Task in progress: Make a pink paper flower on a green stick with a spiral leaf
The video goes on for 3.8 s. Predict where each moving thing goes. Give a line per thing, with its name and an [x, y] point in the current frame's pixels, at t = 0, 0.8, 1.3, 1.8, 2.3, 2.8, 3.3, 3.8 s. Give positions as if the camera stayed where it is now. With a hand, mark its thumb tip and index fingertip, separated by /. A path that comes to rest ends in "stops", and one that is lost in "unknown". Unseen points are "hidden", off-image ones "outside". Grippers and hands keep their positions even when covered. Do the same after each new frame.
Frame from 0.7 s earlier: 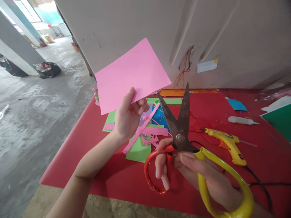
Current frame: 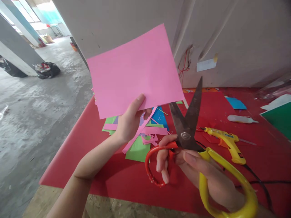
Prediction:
scissors with red and yellow handles: [186, 137] [182, 141] [186, 143] [189, 141] [185, 138] [189, 139] [191, 140] [221, 128]
wide pink paper sheet: [135, 74] [138, 90] [129, 87] [136, 91] [135, 87] [141, 92] [143, 93] [134, 88]
left hand: [143, 94]/[145, 110] [152, 107]/[156, 130] [150, 109]/[151, 127] [165, 115]/[166, 130] [160, 111]/[160, 126] [174, 118]/[157, 137] [177, 121]/[156, 139] [155, 102]/[144, 123]
right hand: [179, 151]/[178, 185] [169, 148]/[158, 151] [186, 153]/[167, 153] [186, 147]/[171, 156] [182, 146]/[167, 162] [188, 144]/[168, 153] [185, 143]/[173, 153] [222, 133]/[197, 136]

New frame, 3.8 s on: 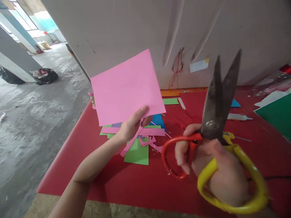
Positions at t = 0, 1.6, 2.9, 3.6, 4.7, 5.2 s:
scissors with red and yellow handles: [211, 127] [197, 107] stops
wide pink paper sheet: [127, 91] [144, 103] stops
narrow pink paper rectangle: hidden [157, 106] [170, 114] [164, 109] [168, 105] [174, 117]
left hand: [148, 104]/[139, 125] [156, 130]/[138, 133] [172, 125]/[162, 96] [160, 107]/[160, 110] [162, 112]/[162, 102] [159, 110]/[164, 111]
right hand: [209, 131]/[188, 135] [170, 98]/[168, 99] [171, 109]/[170, 109] [169, 111]/[172, 112] [172, 109]/[178, 105] [185, 104]/[190, 103]

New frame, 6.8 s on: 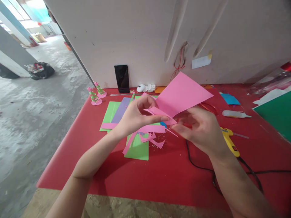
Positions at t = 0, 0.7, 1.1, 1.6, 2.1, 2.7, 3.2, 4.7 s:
narrow pink paper rectangle: [180, 100] [178, 98] [180, 98] [185, 97] [183, 101] [176, 103] stops
left hand: [174, 122]/[154, 112] [166, 107]/[168, 107] [165, 105]/[167, 108] [173, 126]/[173, 96] [173, 123]/[169, 106] [175, 119]/[154, 115] [176, 117]/[156, 115] [166, 117]/[174, 120]
right hand: [164, 122]/[166, 118] [166, 116]/[168, 114] [168, 118]/[166, 114] [181, 103]/[179, 113] [165, 117]/[170, 119] [165, 122]/[168, 128] [159, 120]/[171, 128] [168, 113]/[161, 124]

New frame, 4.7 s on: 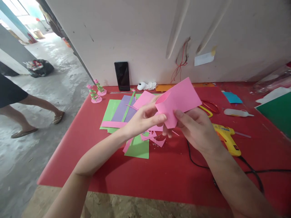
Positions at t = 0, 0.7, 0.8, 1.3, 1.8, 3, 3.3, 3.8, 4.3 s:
narrow pink paper rectangle: [177, 102] [189, 107] [187, 108] [178, 109] [176, 113] [172, 114] [175, 113] [176, 116] [181, 119]
left hand: [169, 115]/[176, 118] [170, 111]/[175, 110] [171, 114]/[171, 108] [182, 131]/[175, 110] [188, 136]/[167, 117] [183, 127]/[167, 117] [177, 110]/[163, 117] [178, 123]/[156, 129] [178, 122]/[149, 132]
right hand: [170, 111]/[163, 122] [172, 114]/[160, 131] [171, 115]/[161, 124] [171, 117]/[174, 111] [172, 116]/[170, 118] [173, 113]/[174, 126] [175, 111]/[172, 121] [178, 115]/[175, 125] [183, 114]/[178, 126]

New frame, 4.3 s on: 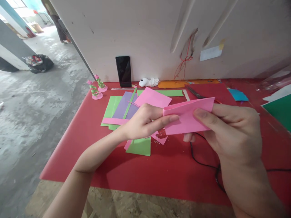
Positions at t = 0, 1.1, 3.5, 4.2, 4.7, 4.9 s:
narrow pink paper rectangle: [188, 116] [172, 112] [185, 119] [185, 126] [185, 130] [183, 130]
left hand: [184, 120]/[152, 129] [160, 95]/[146, 113] [183, 114]/[174, 114] [183, 121]/[171, 133] [186, 128]/[177, 134] [177, 126]/[179, 128]
right hand: [190, 111]/[185, 124] [174, 111]/[173, 123] unknown

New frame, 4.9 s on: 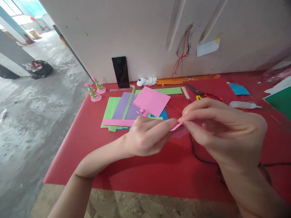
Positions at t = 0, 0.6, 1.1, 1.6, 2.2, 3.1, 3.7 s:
narrow pink paper rectangle: [179, 128] [177, 126] [175, 123] [174, 113] [177, 116] [182, 129] [180, 128]
left hand: [173, 125]/[176, 126] [167, 122]/[172, 124] [168, 121]/[172, 123] [159, 112]/[165, 121] [185, 124]/[182, 114] [175, 126]/[176, 134] [174, 124]/[172, 133]
right hand: [177, 119]/[181, 125] [183, 115]/[183, 121] [183, 113]/[181, 118] [212, 103]/[208, 102] [193, 113]/[191, 122] [185, 117]/[187, 122] [184, 115]/[187, 119]

